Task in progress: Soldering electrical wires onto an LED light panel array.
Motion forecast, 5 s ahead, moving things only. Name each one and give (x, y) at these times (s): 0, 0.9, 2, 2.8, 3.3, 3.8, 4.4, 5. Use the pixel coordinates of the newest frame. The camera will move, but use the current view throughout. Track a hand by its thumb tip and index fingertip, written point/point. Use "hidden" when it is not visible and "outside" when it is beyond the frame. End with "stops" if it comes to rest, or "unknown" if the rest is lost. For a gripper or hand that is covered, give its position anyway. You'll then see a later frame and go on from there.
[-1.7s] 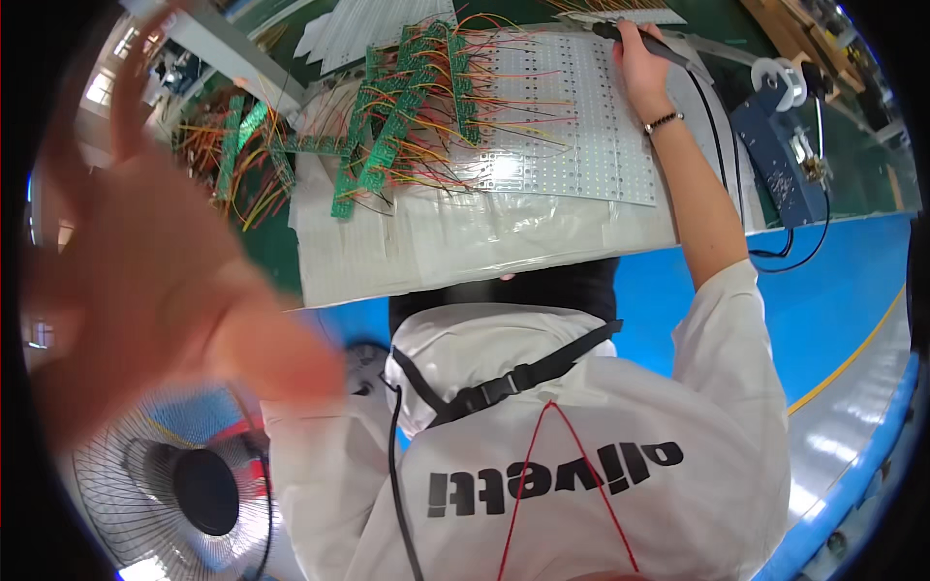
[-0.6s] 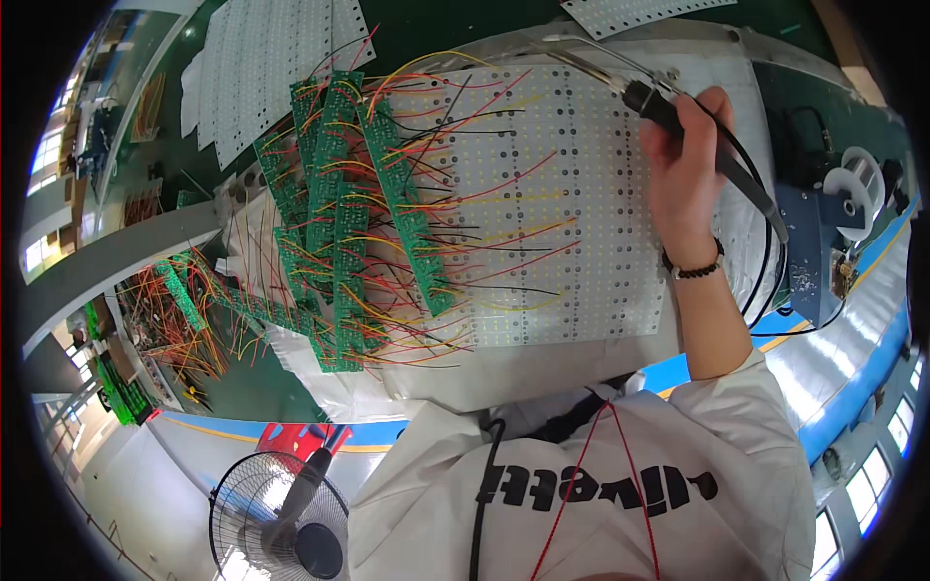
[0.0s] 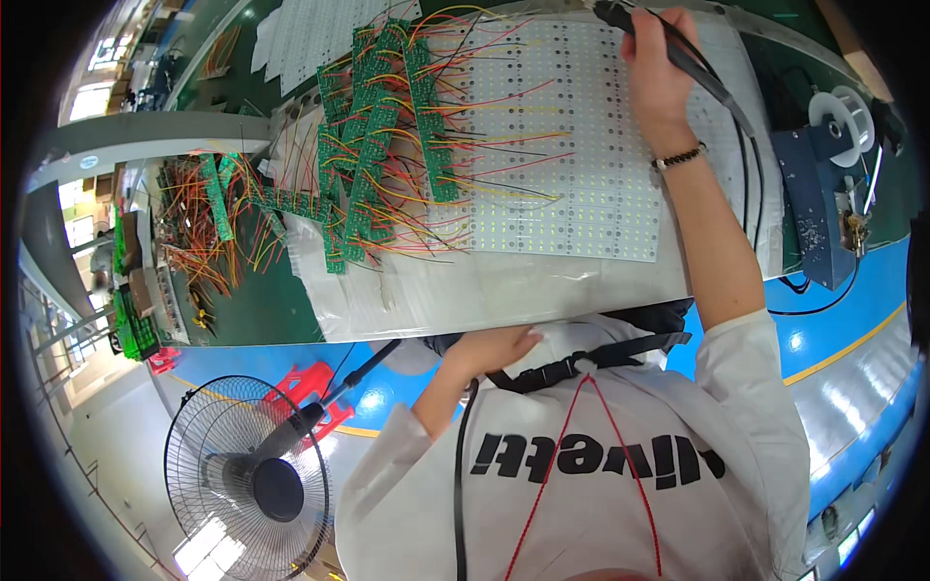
black soldering iron: (657, 38) (661, 42) (675, 52) (667, 49) (665, 47) (674, 45) stops
green circuit board strip with wires: (430, 119) (430, 119) (434, 125) (412, 120) (412, 130) (415, 133) (413, 112) (405, 132)
left hand: (538, 340)/(534, 327) (474, 60)/(474, 48) (431, 88)/(426, 57) (422, 58)/(420, 41) (450, 56)/(456, 46) (496, 41)/(491, 32) (475, 12)/(473, 12) (468, 36)/(466, 31)
right hand: (644, 12)/(654, 35) (643, 16)/(658, 40) (664, 25)/(672, 50) (652, 24)/(661, 48) (654, 19)/(659, 42) stops

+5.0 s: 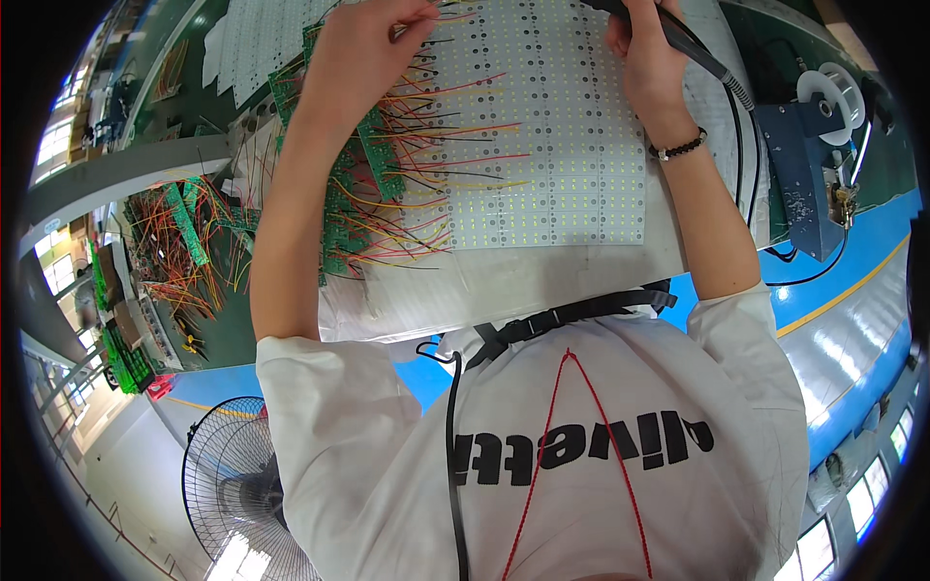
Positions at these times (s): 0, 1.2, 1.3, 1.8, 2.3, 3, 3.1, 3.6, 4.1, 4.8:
black soldering iron: (651, 20) (628, 40) (626, 38) (623, 40) (624, 39) (624, 37) (623, 37) (636, 38) (633, 44) (623, 46)
green circuit board strip with wires: (372, 131) (384, 145) (385, 144) (384, 146) (385, 147) (384, 147) (384, 147) (381, 146) (389, 149) (387, 154)
left hand: (429, 22)/(426, 17) (450, 18)/(440, 18) (450, 18)/(439, 19) (451, 20)/(436, 22) (450, 20)/(436, 22) (450, 20)/(436, 23) (449, 20)/(436, 24) (458, 27)/(451, 22) (458, 33)/(452, 26) (455, 39)/(446, 33)
right hand: outside/(632, 11) (602, 12)/(622, 35) (599, 11)/(619, 34) (596, 13)/(618, 37) (593, 15)/(616, 38) (598, 13)/(616, 35) (597, 13)/(616, 35) (606, 11)/(622, 35) (606, 18)/(617, 44) (600, 22)/(619, 43)

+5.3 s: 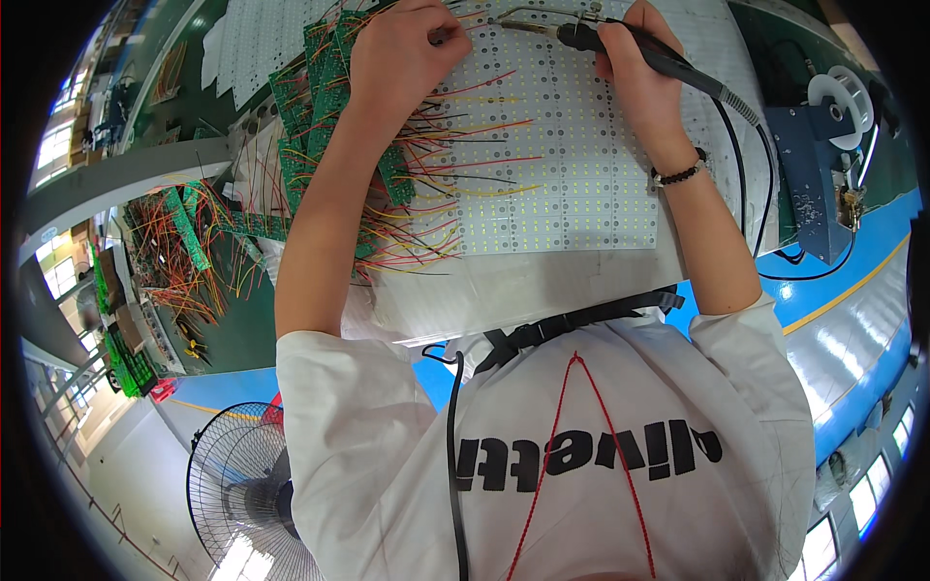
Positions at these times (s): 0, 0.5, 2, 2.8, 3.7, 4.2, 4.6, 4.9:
green circuit board strip with wires: (391, 157) (393, 157) (378, 116) (397, 163) stops
left hand: (461, 39)/(451, 32) (459, 42)/(452, 34) (376, 115)/(370, 95) (434, 67)/(435, 57) (459, 43)/(451, 45) (458, 45)/(448, 39) (456, 47)/(446, 46) (456, 46)/(444, 45)

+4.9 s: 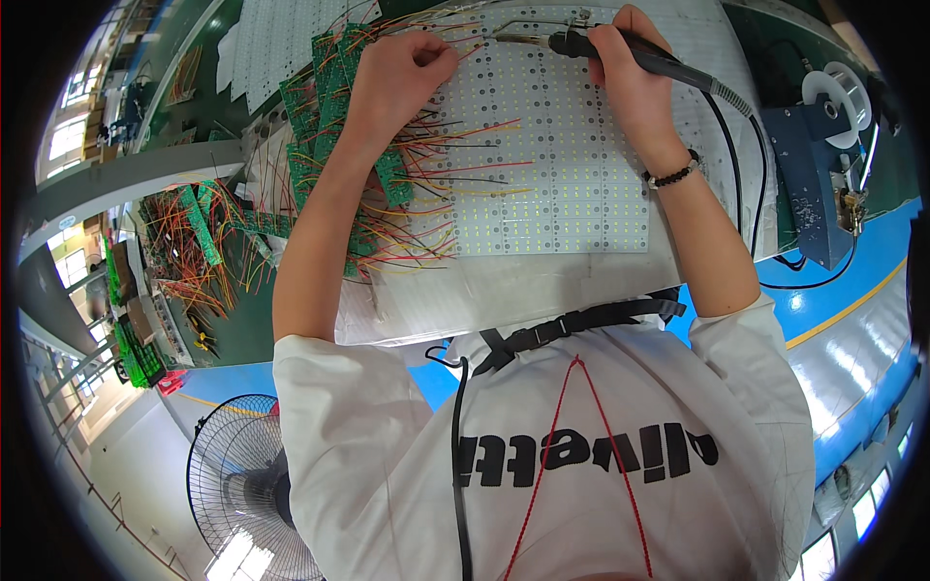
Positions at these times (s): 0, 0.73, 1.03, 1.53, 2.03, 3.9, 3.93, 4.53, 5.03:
green circuit board strip with wires: (389, 164) (389, 164) (389, 164) (389, 164) (389, 164) (389, 164) (389, 164) (389, 164) (374, 97)
left hand: (455, 56)/(445, 55) (458, 57)/(444, 54) (459, 58)/(445, 54) (458, 60)/(452, 55) (461, 63)/(454, 56) (461, 59)/(452, 54) (460, 59)/(452, 54) (350, 99)/(335, 73) (353, 59)/(346, 34)

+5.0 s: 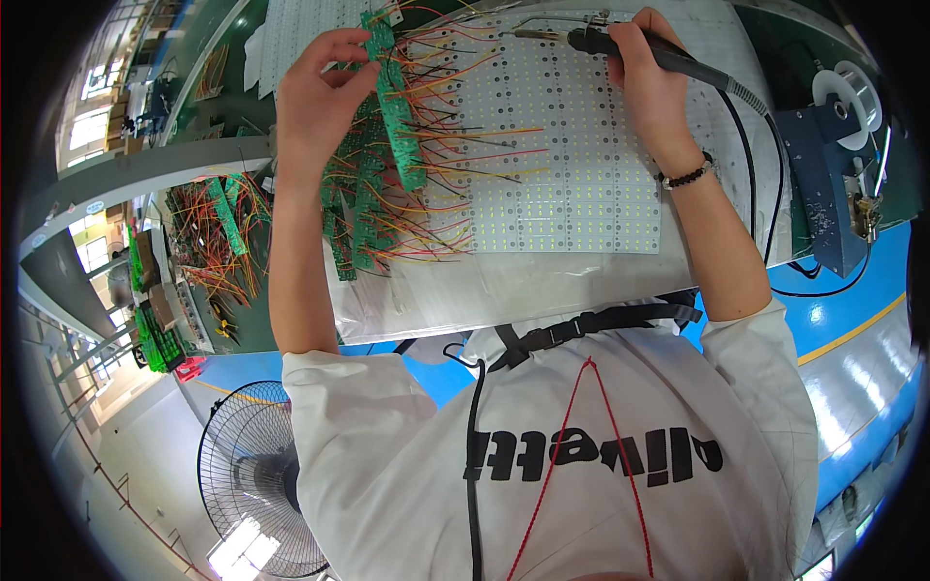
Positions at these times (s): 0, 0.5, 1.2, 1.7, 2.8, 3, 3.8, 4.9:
black soldering iron: (644, 51) (643, 52) (641, 49) (639, 49) (642, 44) (647, 48) (650, 59) (647, 78)
green circuit board strip with wires: (394, 102) (389, 84) (394, 131) (390, 90) (383, 76) stops
left hand: (375, 64)/(368, 40) (367, 68)/(365, 56) (396, 73)/(395, 62) (399, 86)/(404, 73) (480, 82)/(480, 71) stops
right hand: (618, 24)/(628, 48) (617, 23)/(626, 47) (618, 23)/(628, 47) (616, 22)/(626, 45) (618, 21)/(631, 45) (624, 26)/(637, 50) (623, 37)/(639, 61) (625, 56)/(641, 74)

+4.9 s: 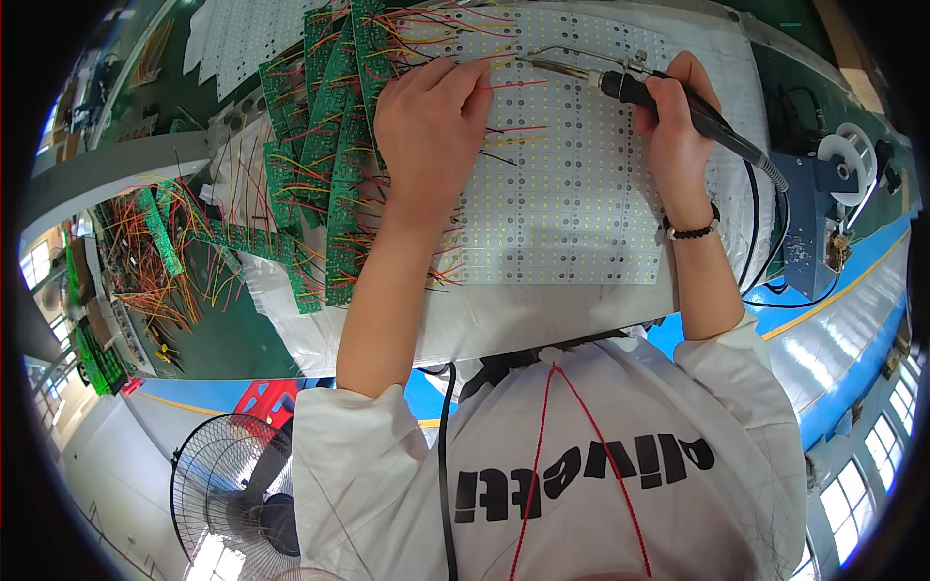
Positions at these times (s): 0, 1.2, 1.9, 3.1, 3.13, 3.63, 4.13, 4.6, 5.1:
left hand: (484, 77)/(483, 67) (481, 79)/(479, 73) (480, 79)/(477, 68) (473, 87)/(475, 76) (473, 88)/(475, 76) (471, 86)/(473, 74) (472, 85)/(474, 74) (449, 93)/(449, 78) (409, 143)/(412, 126)

